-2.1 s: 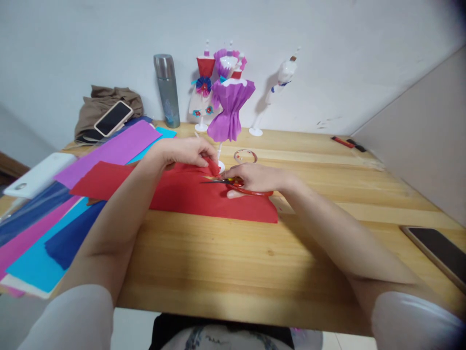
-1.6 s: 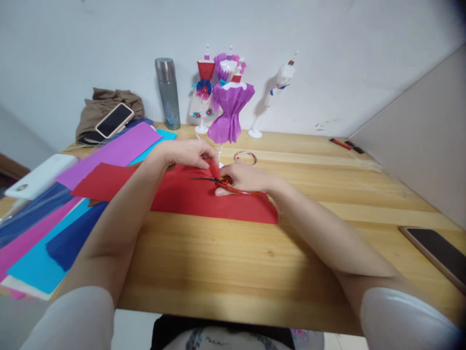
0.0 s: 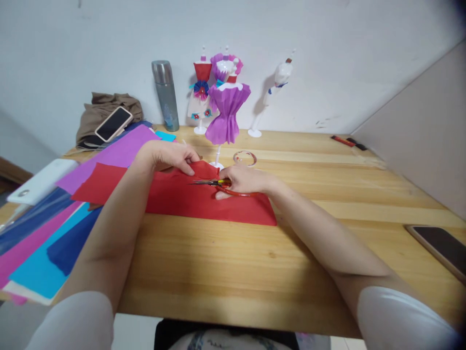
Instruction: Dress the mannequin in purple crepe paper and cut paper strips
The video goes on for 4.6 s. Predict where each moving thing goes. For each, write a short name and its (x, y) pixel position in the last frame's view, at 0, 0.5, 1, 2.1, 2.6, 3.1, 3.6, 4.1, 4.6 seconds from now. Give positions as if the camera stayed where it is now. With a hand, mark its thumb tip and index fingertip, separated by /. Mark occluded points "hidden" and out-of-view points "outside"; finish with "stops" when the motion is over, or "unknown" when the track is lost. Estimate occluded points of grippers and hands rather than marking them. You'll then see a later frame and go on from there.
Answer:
red and yellow handled scissors: (222, 185) (216, 183) (213, 183) hidden (218, 176) (200, 178) stops
narrow red crepe paper strip: (204, 170) (205, 169) (204, 169) (204, 168) (199, 162) (202, 161) stops
left hand: (198, 181)/(199, 182) (195, 179)/(194, 178) (198, 181)/(193, 179) (195, 181)/(194, 178) (190, 173)/(191, 173) (192, 171)/(195, 171) stops
right hand: (210, 199)/(226, 191) (203, 198)/(224, 188) (200, 198)/(218, 186) unknown

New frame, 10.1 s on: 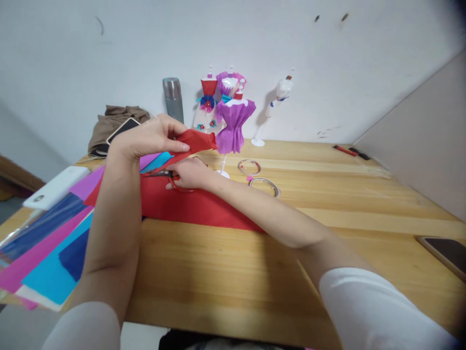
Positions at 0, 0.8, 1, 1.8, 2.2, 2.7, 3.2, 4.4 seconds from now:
red and yellow handled scissors: (170, 176) (167, 176) (167, 176) (196, 179) (276, 164) (321, 170) (369, 140) (392, 135)
large red crepe paper sheet: (178, 205) (178, 205) (178, 206) (184, 205) (184, 205) (184, 205) (178, 200) (55, 180)
narrow red crepe paper strip: (194, 141) (194, 141) (194, 142) (200, 124) (239, 179) (249, 178) (283, 158) (287, 156)
left hand: (191, 149)/(190, 150) (193, 151)/(192, 151) (192, 152)/(192, 152) (197, 138)/(195, 137) (228, 181)/(217, 187) (231, 194)/(230, 186) (216, 208)/(217, 202) (116, 150)/(114, 164)
right hand: (165, 187)/(168, 174) (160, 188)/(164, 175) (159, 188)/(164, 176) (191, 187)/(182, 176) (251, 169)/(245, 166) (266, 185)/(265, 175) (292, 165)/(295, 153) (296, 160)/(300, 149)

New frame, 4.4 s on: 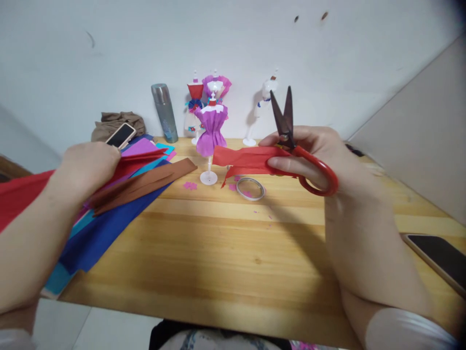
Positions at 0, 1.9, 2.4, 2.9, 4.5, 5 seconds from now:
red and yellow handled scissors: (294, 151) (221, 227) (245, 219) (236, 216) stops
large red crepe paper sheet: (51, 187) (62, 222) stops
narrow red crepe paper strip: (251, 160) hidden hidden (198, 139) (213, 163) (234, 176)
right hand: (257, 165)/(264, 153) (231, 236)/(224, 225) (250, 230)/(237, 216) unknown

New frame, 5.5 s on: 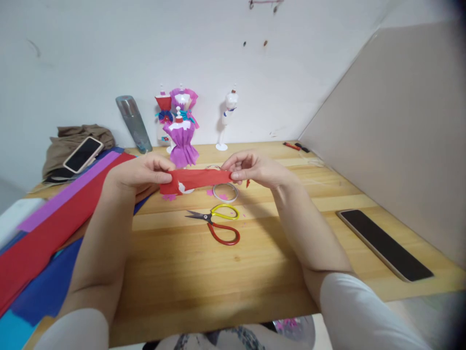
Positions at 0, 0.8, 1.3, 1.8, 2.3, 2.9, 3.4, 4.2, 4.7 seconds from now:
red and yellow handled scissors: (214, 221) (214, 221) (213, 226) (209, 221) (236, 183) (228, 178) stops
narrow red crepe paper strip: (200, 179) (168, 178) (154, 158) (151, 163) (164, 166) (178, 174) (186, 177) (184, 178) (182, 180)
left hand: (182, 178)/(174, 189) (148, 170)/(151, 180) (162, 133)/(164, 152) (164, 134)/(161, 146) (180, 151)/(176, 147) (197, 160)/(175, 155) (202, 169)/(184, 156) (200, 170)/(190, 148) (200, 171)/(195, 145)
right hand: (225, 180)/(223, 172) (220, 201)/(225, 201) (223, 240)/(210, 227) (217, 223)/(201, 216) (252, 209)/(222, 188) (235, 188)/(215, 184) (237, 188)/(213, 184) (235, 181)/(215, 185) (235, 183)/(214, 185)

